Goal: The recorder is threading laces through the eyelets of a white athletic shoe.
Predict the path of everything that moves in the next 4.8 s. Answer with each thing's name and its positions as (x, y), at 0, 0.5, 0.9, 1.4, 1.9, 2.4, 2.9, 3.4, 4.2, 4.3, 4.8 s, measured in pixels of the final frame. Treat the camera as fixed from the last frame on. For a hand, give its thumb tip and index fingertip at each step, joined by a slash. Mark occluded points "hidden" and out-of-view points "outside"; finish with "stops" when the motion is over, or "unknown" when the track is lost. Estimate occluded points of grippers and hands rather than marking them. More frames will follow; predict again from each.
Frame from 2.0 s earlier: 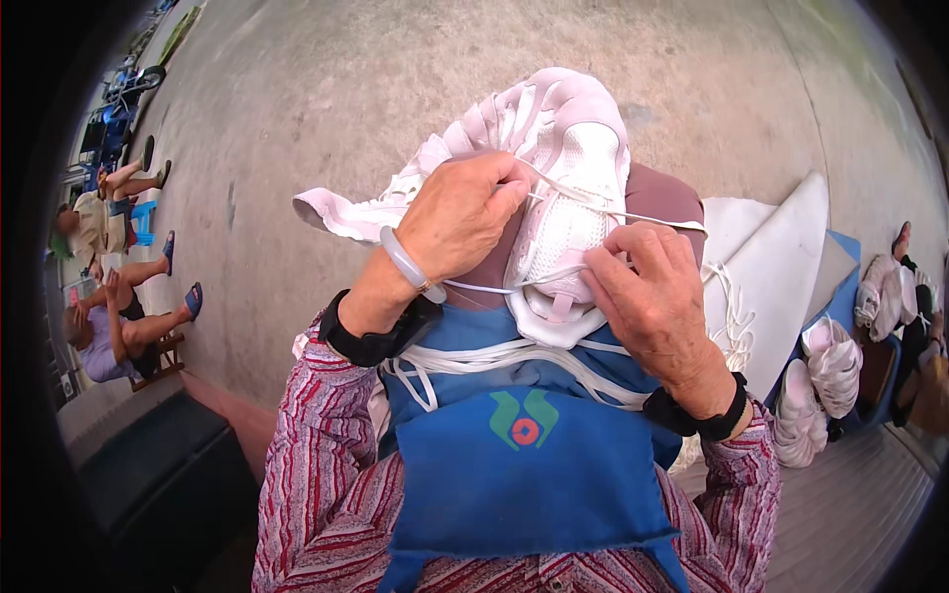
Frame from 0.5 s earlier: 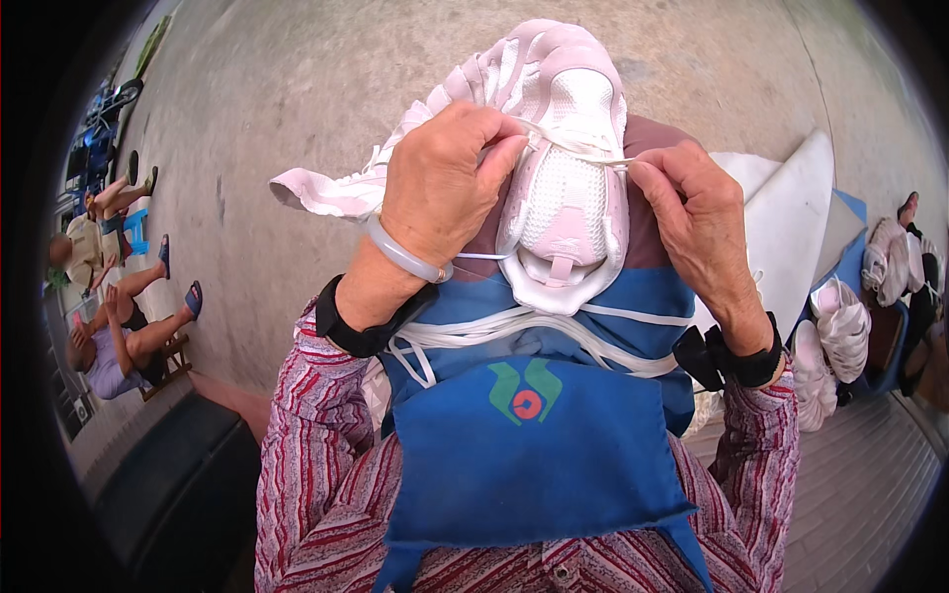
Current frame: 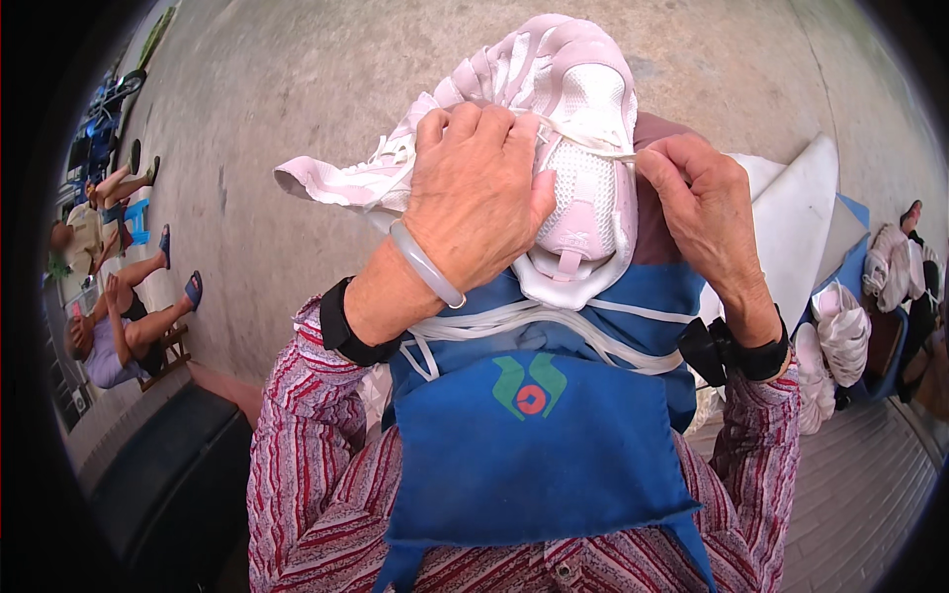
white shoelace: (590, 144) (589, 147) (588, 144) (605, 147) (615, 154) (614, 149) (629, 241) (627, 369) (582, 290) (577, 302) (610, 241)
left hand: (543, 176)/(537, 122) (526, 163)/(540, 129) (522, 153)/(547, 137) (548, 148)/(559, 140) (596, 186)/(594, 168) (616, 214)/(604, 208) (566, 280)/(565, 307) (578, 250)/(584, 293) (561, 335)/(556, 362) (557, 362)/(551, 383) (566, 238)/(559, 253)
right hand: (648, 155)/(648, 160) (638, 162)/(649, 164) (616, 156)/(633, 160) (618, 205)/(652, 174) (641, 197)/(635, 171) (633, 215)/(637, 164) (751, 397)/(723, 407) (853, 472)/(842, 465) (649, 249)/(645, 180) (665, 286)/(650, 254) (609, 261)/(584, 265)

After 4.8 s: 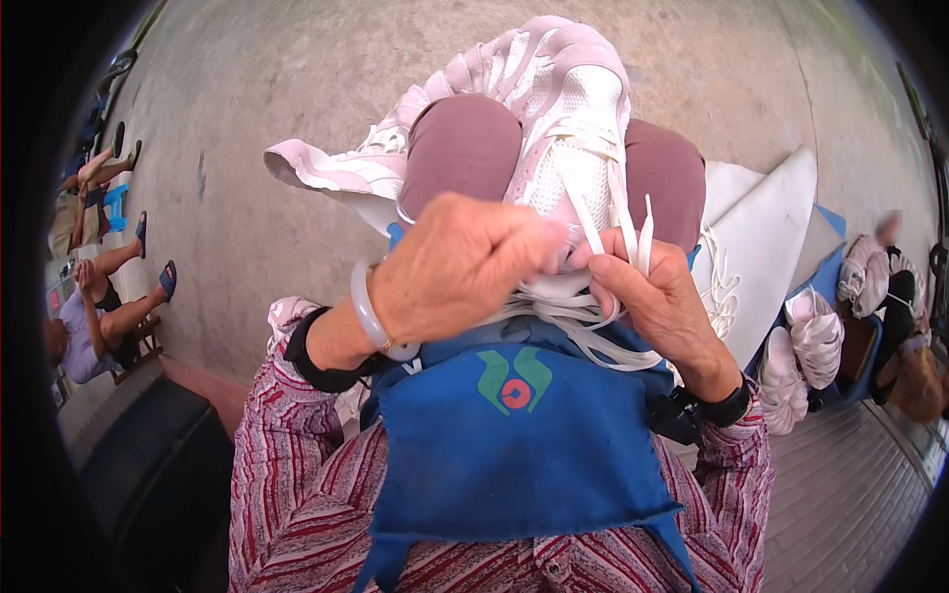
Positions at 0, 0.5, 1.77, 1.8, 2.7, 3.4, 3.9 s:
white shoelace: (596, 240) (599, 217) (560, 179) (558, 177) (541, 213) (580, 144) (587, 144)
left hand: (555, 236)/(546, 251) (557, 131)/(556, 124) (539, 204)/(547, 235) (540, 208)/(546, 238) (508, 238)/(506, 275) (555, 152)/(563, 128) (561, 146)/(556, 138)
right hand: (594, 260)/(568, 263) (573, 263)/(549, 274) (626, 173)/(629, 162) (620, 167)/(623, 155) (623, 162)/(625, 169) (584, 212)/(597, 154) (579, 216)/(591, 155)

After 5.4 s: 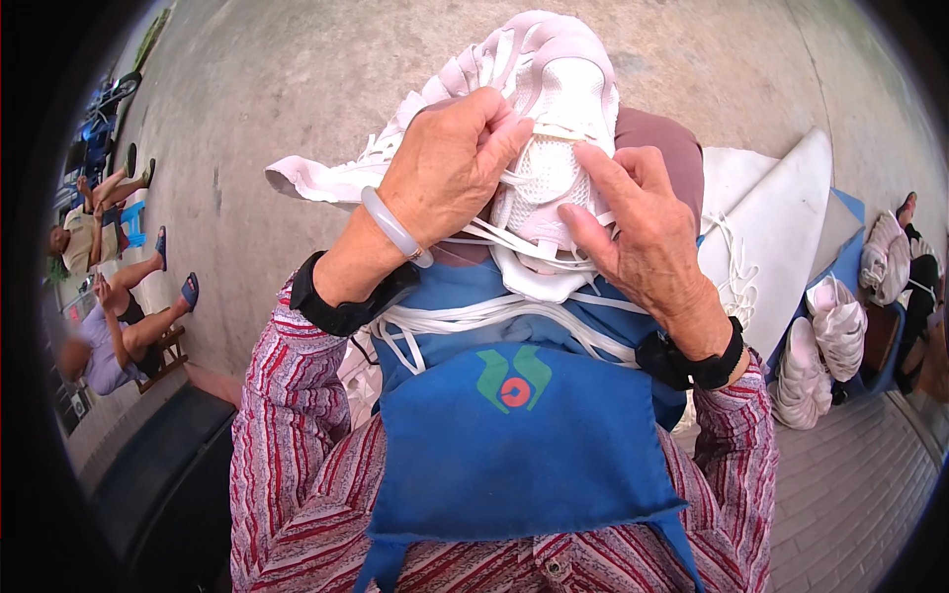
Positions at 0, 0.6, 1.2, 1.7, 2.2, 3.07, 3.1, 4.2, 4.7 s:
white shoelace: (552, 135) (535, 188) (540, 205) (585, 215) (560, 254) (552, 244) (562, 248) (474, 167) (544, 151)
left hand: (525, 131)/(501, 142) (501, 159)/(511, 138) (506, 223)/(513, 186) (576, 270)/(568, 265) (547, 292)/(541, 315) (586, 375)/(548, 386) (593, 378)/(554, 386) (263, 205)/(279, 259) (159, 262)/(161, 243)
right hand: (570, 212)/(585, 146) (559, 220)/(563, 139) (565, 224)/(588, 141) (581, 222)/(573, 143) (624, 244)/(621, 211) (590, 275)/(577, 249) (589, 268)/(576, 243) (681, 207)/(673, 223) (725, 208)/(723, 227)

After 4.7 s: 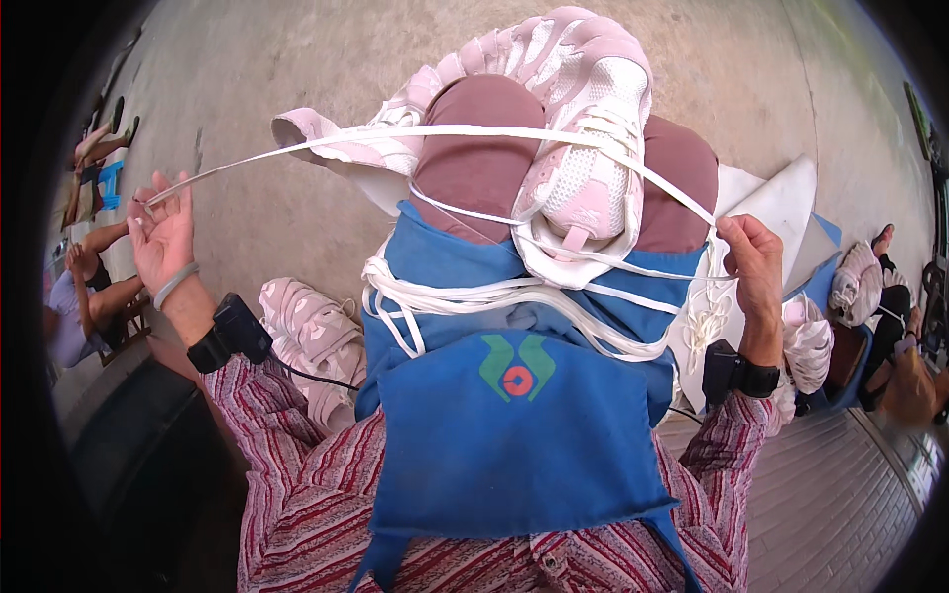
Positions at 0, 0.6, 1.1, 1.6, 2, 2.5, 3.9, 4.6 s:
white shoelace: (571, 138) (593, 142) (590, 145) (590, 140) (586, 136) (587, 140) (593, 137) (605, 139)
left hand: (132, 218)/(137, 197) (527, 123)/(537, 114) (536, 126)/(524, 123) (512, 148)/(518, 143) (513, 137)/(513, 125) (532, 121)/(523, 120) (534, 163)/(549, 130) (559, 133)/(571, 128)
right hand: (723, 216)/(718, 234) (676, 194)/(675, 167) (690, 207)/(689, 185) (634, 275)/(639, 264) (657, 220)/(660, 204) (652, 182)/(655, 181) (618, 205)/(659, 182) (636, 197)/(632, 167)

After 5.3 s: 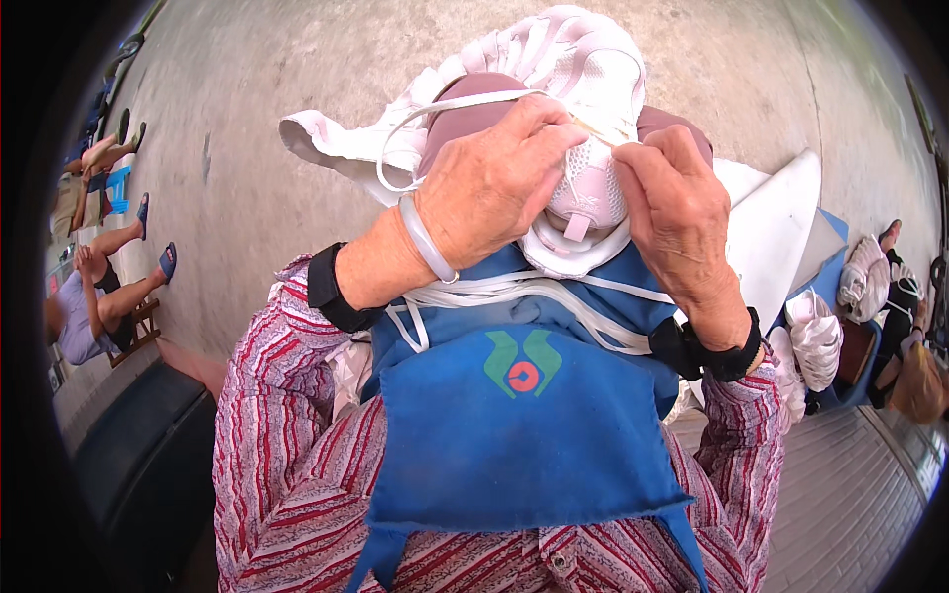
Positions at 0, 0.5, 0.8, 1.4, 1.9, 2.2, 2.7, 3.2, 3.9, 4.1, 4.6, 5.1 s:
white and pink athletic shoe upper: (593, 160) (592, 159) (592, 159) (583, 151) (587, 154) (587, 154) (588, 152) (593, 154) (570, 152) (584, 153) stops
left hand: (548, 168)/(574, 138) (563, 258)/(581, 248) (568, 189)/(577, 179) (536, 156)/(535, 151) (558, 155)/(553, 151) (559, 149)/(555, 141) (561, 145)/(569, 137) (575, 158)/(582, 132) (677, 377)/(694, 368) (606, 267)/(620, 262) (559, 139)/(555, 130) (569, 143)/(560, 134)
right hand: (630, 170)/(625, 157) (625, 280)/(619, 267) (647, 220)/(641, 203) (610, 170)/(614, 151) (601, 176)/(605, 162) (606, 176)/(607, 158) (610, 175)/(611, 160) (621, 182)/(627, 179) (701, 178)/(657, 143) (656, 178)/(638, 140) (629, 158)/(628, 146) (620, 162)/(623, 156)

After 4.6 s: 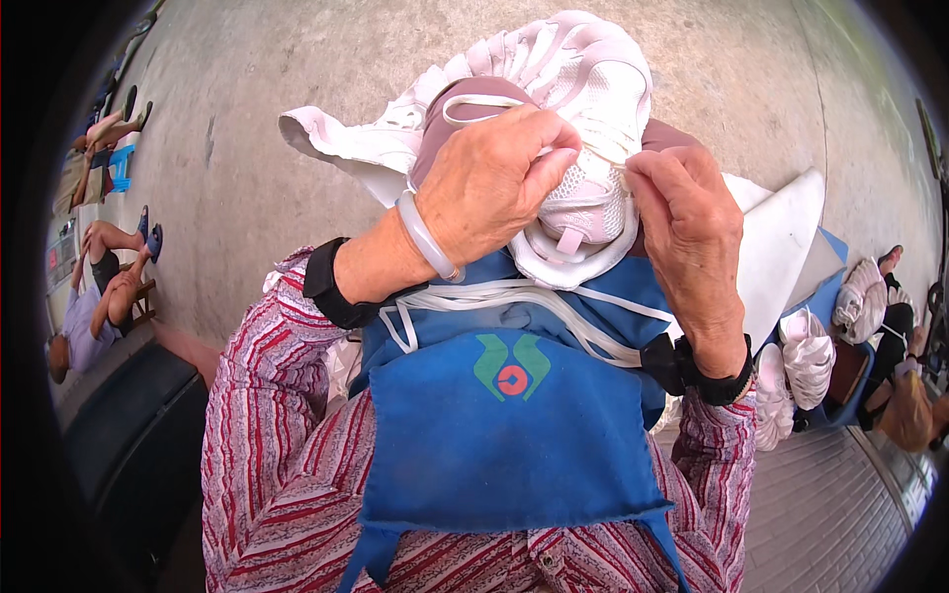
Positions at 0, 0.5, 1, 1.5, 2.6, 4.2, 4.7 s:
white shoelace: (603, 148) (605, 153) (605, 146) (601, 146) (550, 123) (595, 144) (580, 153)
left hand: (568, 155)/(564, 145) (577, 158)/(569, 148) (569, 157)/(568, 149) (567, 162)/(569, 153) (387, 54)/(398, 107) (567, 143)/(560, 124) (528, 125)/(516, 114)
right hand: (637, 179)/(637, 167) (627, 182)/(631, 176) (614, 179)/(617, 173) (617, 183)/(617, 166) (532, 276)/(526, 258) (618, 159)/(619, 166) (632, 152)/(635, 162)

